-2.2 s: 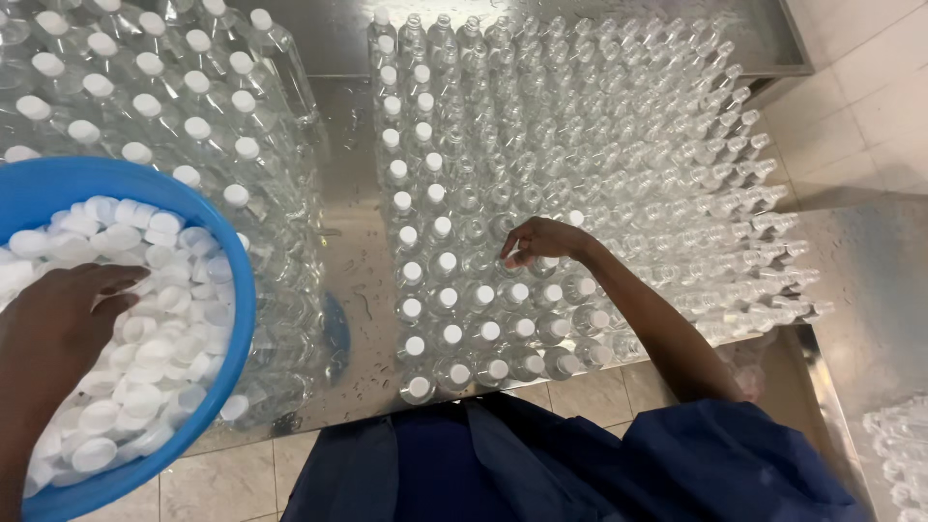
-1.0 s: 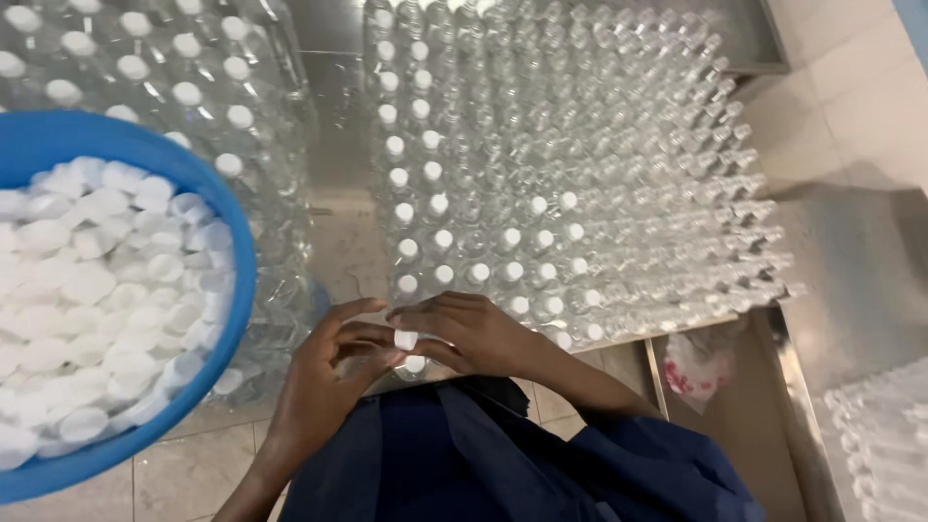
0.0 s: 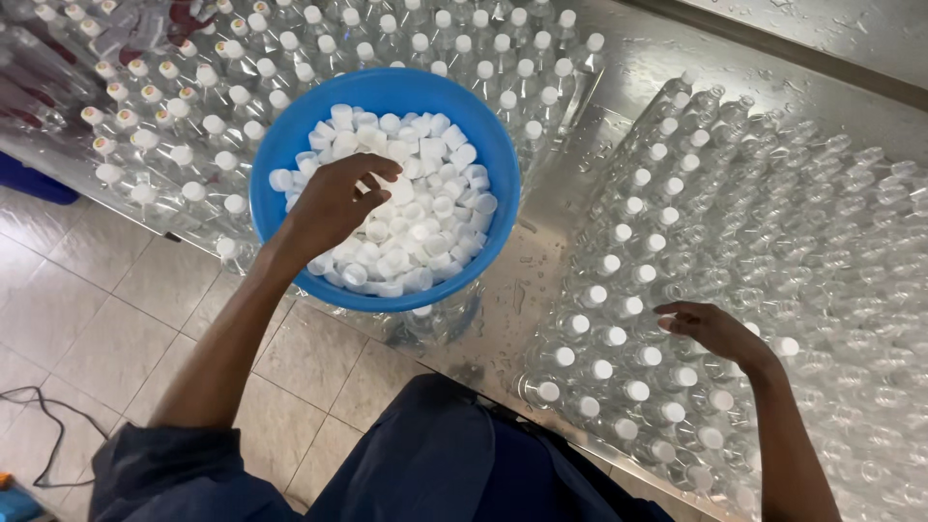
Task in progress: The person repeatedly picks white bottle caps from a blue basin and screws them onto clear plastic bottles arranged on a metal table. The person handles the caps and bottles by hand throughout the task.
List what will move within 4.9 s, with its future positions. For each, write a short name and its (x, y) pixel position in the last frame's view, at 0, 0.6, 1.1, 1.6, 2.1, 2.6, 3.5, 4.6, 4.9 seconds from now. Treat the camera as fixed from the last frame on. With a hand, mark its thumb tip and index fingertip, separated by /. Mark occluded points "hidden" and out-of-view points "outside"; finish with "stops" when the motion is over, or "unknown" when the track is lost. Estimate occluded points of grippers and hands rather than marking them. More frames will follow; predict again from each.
white bottle cap: hidden hidden (584, 329) (732, 307) (726, 302) (712, 306) (723, 301) stops
white bottle cap: hidden hidden hidden hidden hidden hidden (580, 317) (688, 283) (678, 285)
left hand: (385, 191)/(398, 168) (400, 202)/(407, 174) (575, 338)/(575, 327) (550, 334)/(562, 304) (391, 242)/(395, 227) (406, 177)/(421, 165) (556, 320)/(568, 260) (384, 208)/(386, 178) (376, 178)/(395, 158)
right hand: (653, 321)/(649, 308) (661, 319)/(656, 309) (586, 370)/(608, 325) (714, 308)/(727, 295) (721, 299)/(712, 296) (703, 295)/(702, 289) (570, 355)/(587, 311) (674, 284)/(672, 272) (677, 284)/(666, 280)

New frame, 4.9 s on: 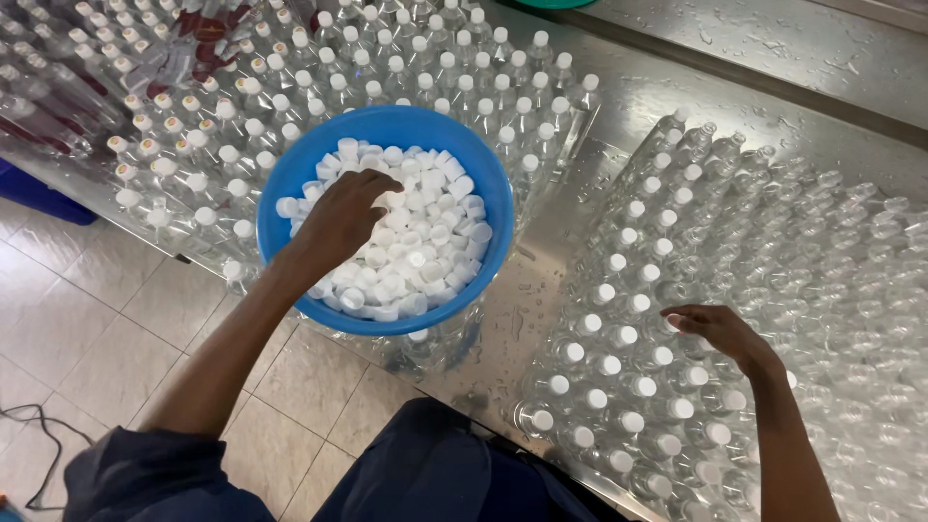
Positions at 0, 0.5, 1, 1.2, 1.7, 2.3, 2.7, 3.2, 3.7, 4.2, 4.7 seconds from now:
white bottle cap: hidden (411, 195) (465, 198) (610, 326) (663, 390) (820, 331) (813, 338) (805, 338) (810, 335) (791, 332) (790, 330)
left hand: (380, 211)/(399, 193) (393, 208)/(405, 184) (443, 218)/(446, 189) (559, 341)/(574, 313) (619, 401)/(625, 343) (513, 346)/(516, 329) (452, 339)/(457, 320) (449, 340)/(456, 320) (414, 323)/(425, 316) (388, 291)/(392, 272) (391, 230)/(417, 211)
right hand: (672, 320)/(663, 314) (674, 321)/(666, 315) (679, 317)/(686, 296) (616, 363)/(634, 315) (634, 396)/(627, 379) (790, 336)/(814, 335) (793, 353)/(811, 347) (780, 346)/(803, 344) (778, 339)/(792, 325) (782, 333)/(771, 330) (786, 336)/(776, 328)

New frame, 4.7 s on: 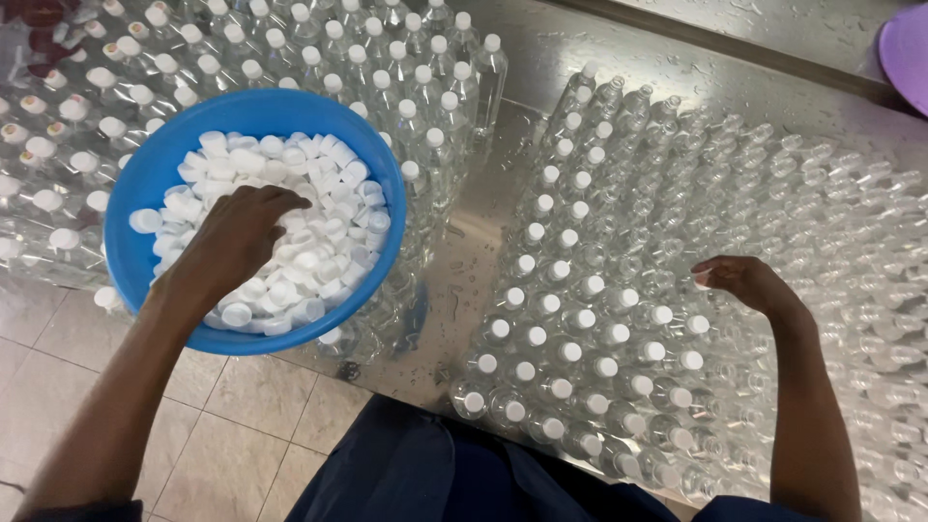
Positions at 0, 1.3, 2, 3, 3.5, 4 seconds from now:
white bottle cap: hidden (535, 325) (675, 271) (669, 269) (686, 270) hidden
white bottle cap: hidden hidden hidden hidden (502, 330) (635, 262)
left hand: (279, 230)/(307, 205) (494, 365)/(495, 280) (255, 276)/(251, 248) (288, 219)/(298, 204) (496, 342)/(489, 319) (473, 343)/(470, 287)
right hand: (702, 280)/(693, 273) (521, 337)/(525, 310) (669, 269)/(666, 265) (668, 268)/(658, 265) (519, 352)/(532, 315) (627, 266)/(631, 251)

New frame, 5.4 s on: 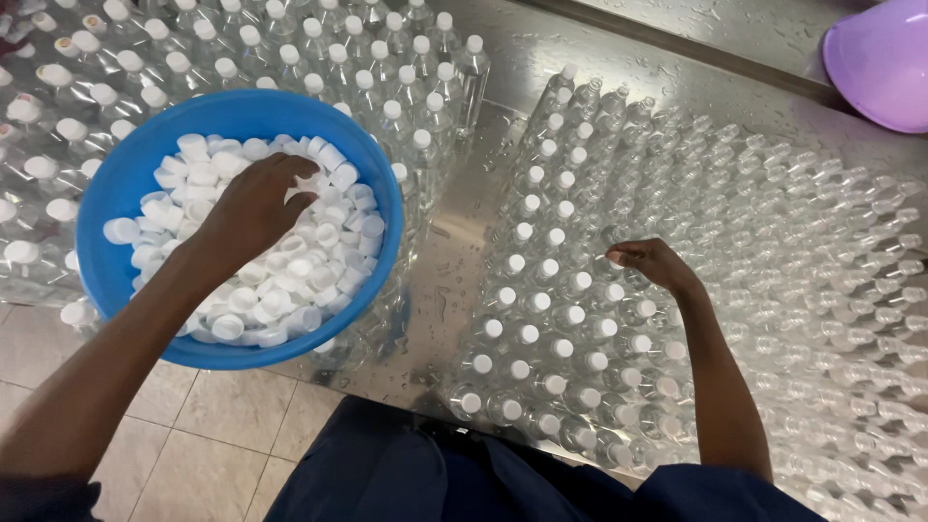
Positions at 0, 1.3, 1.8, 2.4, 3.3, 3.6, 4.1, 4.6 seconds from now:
white bottle cap: (309, 183) (593, 241) stops
left hand: (311, 191)/(315, 169) (382, 322)/(384, 268) (221, 267)/(213, 228) (303, 256)/(309, 255) (360, 310)/(362, 278) (263, 299)/(242, 270) (235, 297)/(223, 274) unknown
right hand: (609, 258)/(605, 248) (585, 248)/(591, 233) (586, 243)/(584, 237) (582, 245)/(582, 236) (662, 248)/(668, 228) (686, 249)/(692, 235) (688, 240)/(680, 233) (689, 242)/(677, 236)

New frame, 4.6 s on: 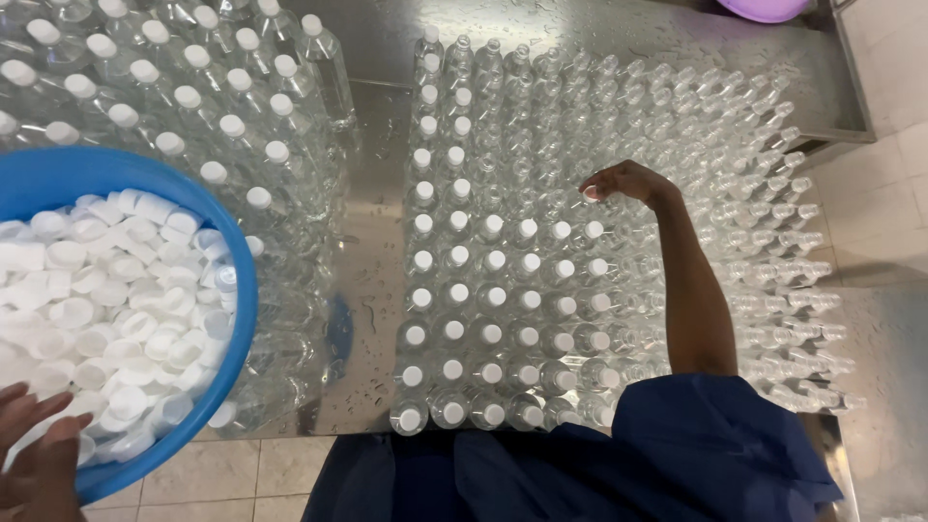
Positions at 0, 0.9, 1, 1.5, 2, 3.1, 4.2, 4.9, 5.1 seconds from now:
white bottle cap: hidden hidden (89, 277) (348, 409) (545, 194) (554, 198) (549, 205) stops
white bottle cap: hidden hidden hidden hidden hidden hidden (344, 424) (564, 191) (563, 193)
right hand: (594, 193)/(583, 189) (581, 203)/(586, 185) (571, 221)/(574, 196) (367, 419)/(346, 395) (533, 204)/(532, 193) (553, 195)/(546, 194) (356, 426)/(329, 384) (559, 199)/(560, 185) (559, 200)/(559, 188)

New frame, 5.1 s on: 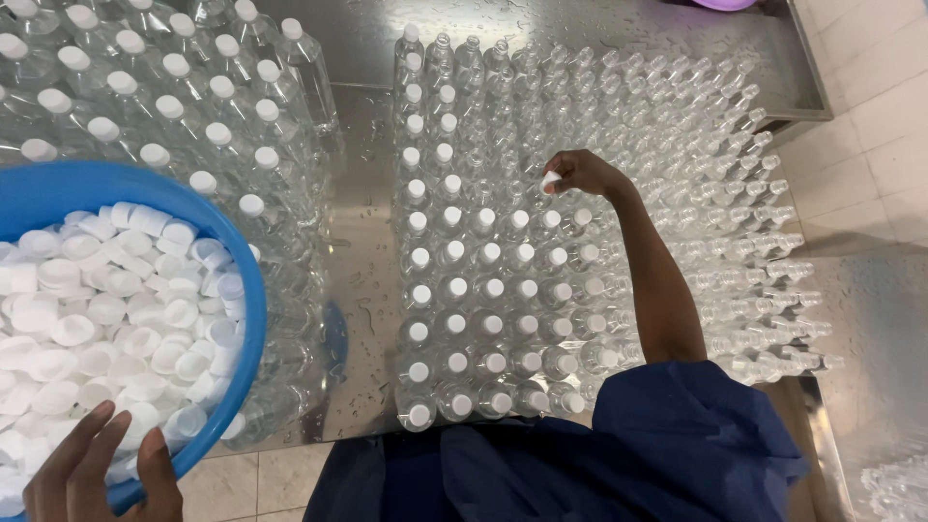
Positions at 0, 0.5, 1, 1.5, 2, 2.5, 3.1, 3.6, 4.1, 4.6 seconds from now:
white bottle cap: (551, 181) (520, 178) (515, 177) (513, 186) stops
white bottle cap: hidden hidden hidden hidden (189, 309) (386, 292) (477, 183) stops
left hand: (153, 427)/(118, 419) (151, 420)/(126, 414) (151, 422)/(141, 415) (124, 346)/(131, 318) (196, 325)/(190, 299) (298, 401)/(275, 351) (158, 418)/(143, 396) (108, 393)/(88, 363) (78, 333)/(88, 310) (338, 373)/(328, 357)
right hand: (547, 189)/(545, 177) (513, 195)/(514, 174) (512, 181)/(505, 172) (514, 186)/(505, 182) (473, 213)/(471, 180) (388, 306)/(378, 279) (470, 187)/(473, 178) (471, 182)/(468, 177) (471, 180)/(473, 173) (351, 385)/(339, 341)

